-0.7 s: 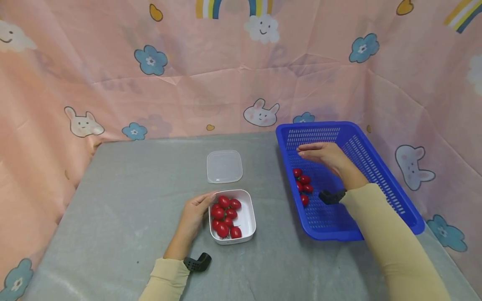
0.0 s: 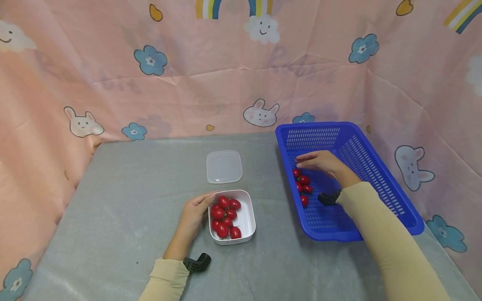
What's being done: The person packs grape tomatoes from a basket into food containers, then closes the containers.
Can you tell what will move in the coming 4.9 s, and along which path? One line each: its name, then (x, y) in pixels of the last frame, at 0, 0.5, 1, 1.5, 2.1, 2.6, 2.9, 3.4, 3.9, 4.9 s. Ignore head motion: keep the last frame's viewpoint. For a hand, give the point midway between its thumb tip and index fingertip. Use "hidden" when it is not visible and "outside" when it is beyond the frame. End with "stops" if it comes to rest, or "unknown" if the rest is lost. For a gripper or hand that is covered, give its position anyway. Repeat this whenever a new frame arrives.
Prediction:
red grape tomato: (297, 173) (297, 173) (296, 172) (296, 173) (299, 163) (299, 150) (294, 151) (281, 157) (266, 172) (241, 200)
right hand: (302, 162) (301, 166) (299, 170) (299, 172) (303, 162) (306, 147) (301, 148) (288, 155) (271, 170) (246, 197)

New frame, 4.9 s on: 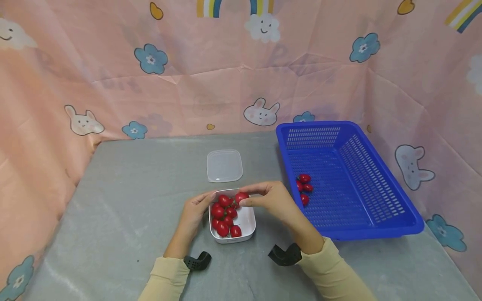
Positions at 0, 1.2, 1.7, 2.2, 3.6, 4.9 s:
red grape tomato: (242, 199) (235, 211) (237, 212) (246, 214) stops
right hand: (247, 196) (240, 209) (240, 209) (244, 202) (299, 161) (310, 161)

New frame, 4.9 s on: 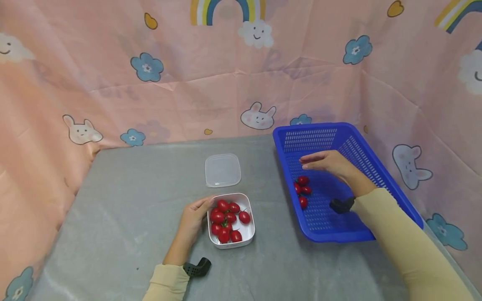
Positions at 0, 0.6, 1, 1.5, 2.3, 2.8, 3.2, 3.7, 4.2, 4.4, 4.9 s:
red grape tomato: (303, 181) (303, 181) (302, 180) (301, 178) (302, 153) (283, 156) (263, 170) (245, 184) (237, 197) (236, 203) (232, 214)
right hand: (307, 163) (307, 171) (307, 175) (306, 178) (308, 150) (290, 154) (270, 166) (251, 181) (242, 194) (241, 199) (238, 211)

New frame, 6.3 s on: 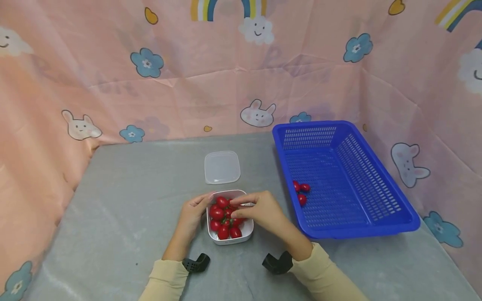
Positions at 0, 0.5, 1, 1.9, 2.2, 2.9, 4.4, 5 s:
red grape tomato: (305, 187) (305, 187) (305, 187) (305, 187) (305, 187) (304, 187) (302, 160) (266, 167)
right hand: (238, 208) (264, 180) (296, 158) (307, 172) (307, 178) (308, 184) (308, 159) (273, 164)

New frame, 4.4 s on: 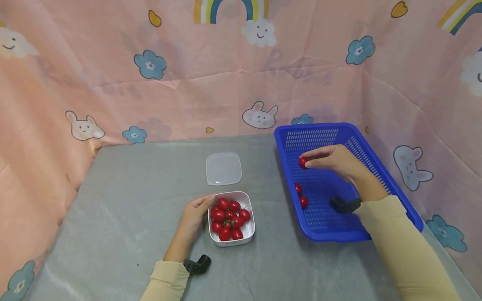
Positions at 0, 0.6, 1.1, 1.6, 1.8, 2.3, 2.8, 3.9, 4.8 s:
red grape tomato: (304, 162) (268, 168) (243, 180) (230, 191) (229, 193) (231, 203) (231, 209) (233, 206) (233, 206)
right hand: (309, 160) (275, 166) (249, 177) (237, 189) (236, 191) (236, 201) (235, 208) (256, 185) (305, 163)

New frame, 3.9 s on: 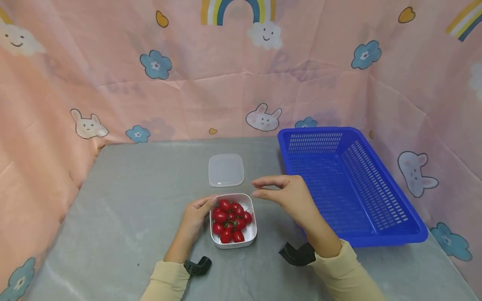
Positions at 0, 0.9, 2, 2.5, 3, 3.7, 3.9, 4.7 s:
red grape tomato: (301, 192) (301, 192) (301, 192) (301, 189) (301, 189) (308, 169) (303, 165) (259, 180)
right hand: (259, 187) (308, 166) (305, 182) (304, 188) (303, 190) (312, 166) (308, 163) (264, 176)

